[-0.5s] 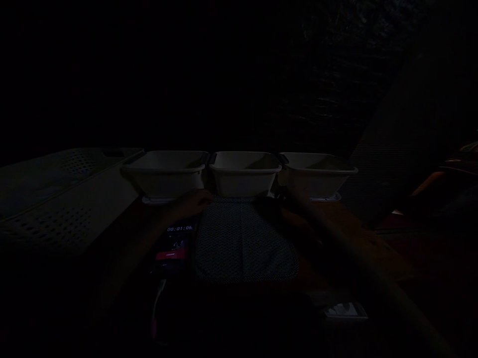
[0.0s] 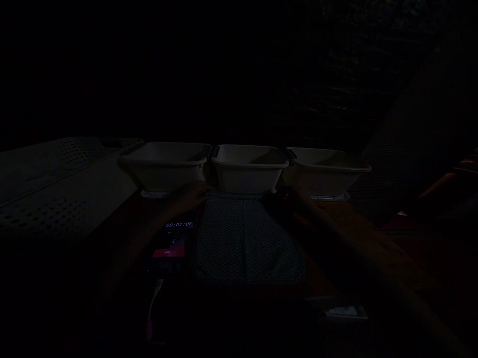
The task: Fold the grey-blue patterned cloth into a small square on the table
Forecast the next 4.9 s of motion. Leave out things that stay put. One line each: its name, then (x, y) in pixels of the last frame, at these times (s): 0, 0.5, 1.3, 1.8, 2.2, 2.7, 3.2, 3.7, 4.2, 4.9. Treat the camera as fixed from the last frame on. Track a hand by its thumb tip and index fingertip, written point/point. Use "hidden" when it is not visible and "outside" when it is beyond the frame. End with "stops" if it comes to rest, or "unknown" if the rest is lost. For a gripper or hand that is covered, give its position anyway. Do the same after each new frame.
left hand: (210, 196)/(215, 191) (208, 194)/(212, 190) (215, 226)/(225, 208) (212, 225)/(224, 208) (214, 228)/(225, 208) (214, 227)/(225, 209) (214, 228)/(224, 209) (214, 228)/(225, 209) (214, 226)/(224, 209) (229, 222)/(235, 218)
right hand: (279, 194)/(278, 187) (276, 193)/(274, 186) (249, 235)/(240, 208) (221, 263)/(205, 259) (215, 278)/(196, 270) (220, 297)/(191, 283) (220, 295)/(190, 284) (225, 298)/(195, 289) (223, 282)/(197, 278) (238, 222)/(224, 215)

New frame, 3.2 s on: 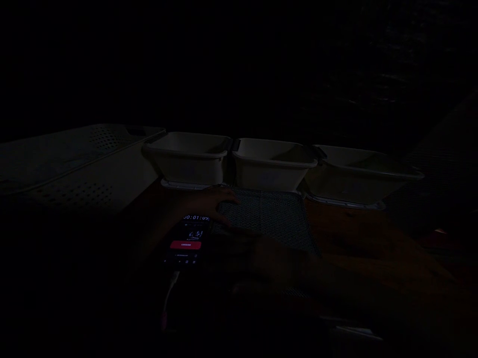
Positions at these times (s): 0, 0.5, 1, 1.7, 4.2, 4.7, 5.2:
left hand: (229, 224)/(240, 205) (229, 224)/(241, 205) (229, 222)/(240, 205) (246, 221)/(252, 217) (303, 306)/(308, 287) (296, 300)/(303, 279) (310, 344)/(346, 314)
right hand: (235, 298)/(205, 282) (239, 301)/(210, 288) (239, 285)/(213, 277) (254, 221)/(241, 212) (262, 205)/(250, 193) (256, 218)/(243, 207) (257, 219)/(243, 207)

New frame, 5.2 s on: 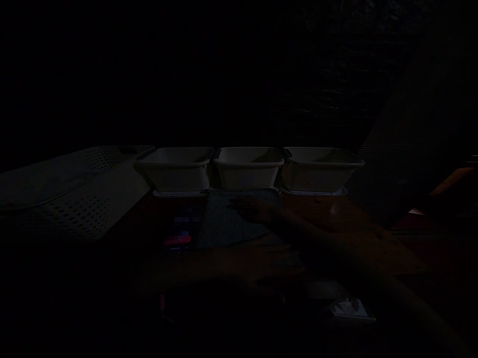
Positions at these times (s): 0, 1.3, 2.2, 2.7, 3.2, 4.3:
left hand: (281, 300)/(308, 274) (264, 276)/(270, 263) (257, 227)/(267, 212) (255, 241)/(236, 208) (253, 238)/(238, 210) (246, 229)/(238, 210)
right hand: (241, 215)/(229, 206) (237, 221)/(228, 206) (239, 225)/(229, 210) (238, 230)/(228, 203) (246, 217)/(241, 203) (249, 222)/(247, 206)

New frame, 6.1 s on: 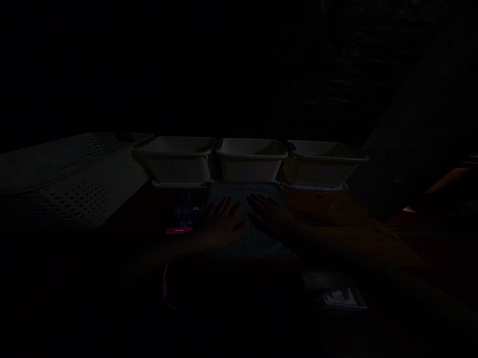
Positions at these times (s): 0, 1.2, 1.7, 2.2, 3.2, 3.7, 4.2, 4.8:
left hand: (249, 223)/(241, 204) (245, 204)/(241, 192) (245, 224)/(243, 208) (245, 224)/(244, 208) (219, 185)/(224, 186) (215, 186)/(220, 184) (215, 185)/(215, 183) (214, 187)/(214, 184)
right hand: (251, 215)/(249, 198) (253, 207)/(253, 192) (249, 226)/(247, 209) (256, 225)/(255, 207) (277, 181)/(274, 180) unknown

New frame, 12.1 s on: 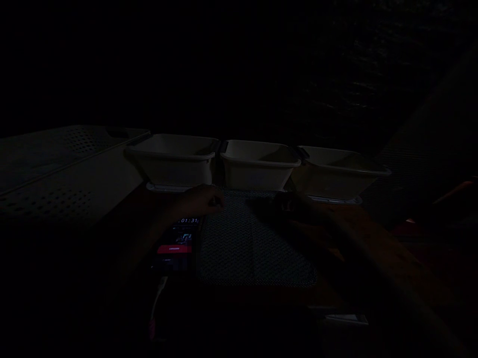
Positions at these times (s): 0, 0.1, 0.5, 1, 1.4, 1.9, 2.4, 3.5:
left hand: (220, 210)/(222, 209) (225, 212)/(228, 211) (227, 218)/(245, 225) (231, 221)/(244, 224) (232, 223)/(241, 225) (232, 224)/(243, 225) (232, 226)/(242, 226) (225, 246)/(242, 209)

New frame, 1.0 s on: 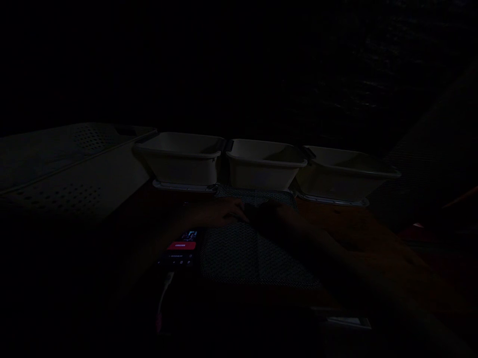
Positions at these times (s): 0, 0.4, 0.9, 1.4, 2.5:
left hand: (236, 220)/(249, 224) (236, 222)/(245, 224) (236, 223)/(248, 224) (237, 224)/(247, 225) (229, 244)/(246, 208)
right hand: (259, 221)/(254, 222) (257, 239)/(252, 233) (258, 268)/(260, 254) (256, 259)/(258, 251) (254, 240)/(245, 211)

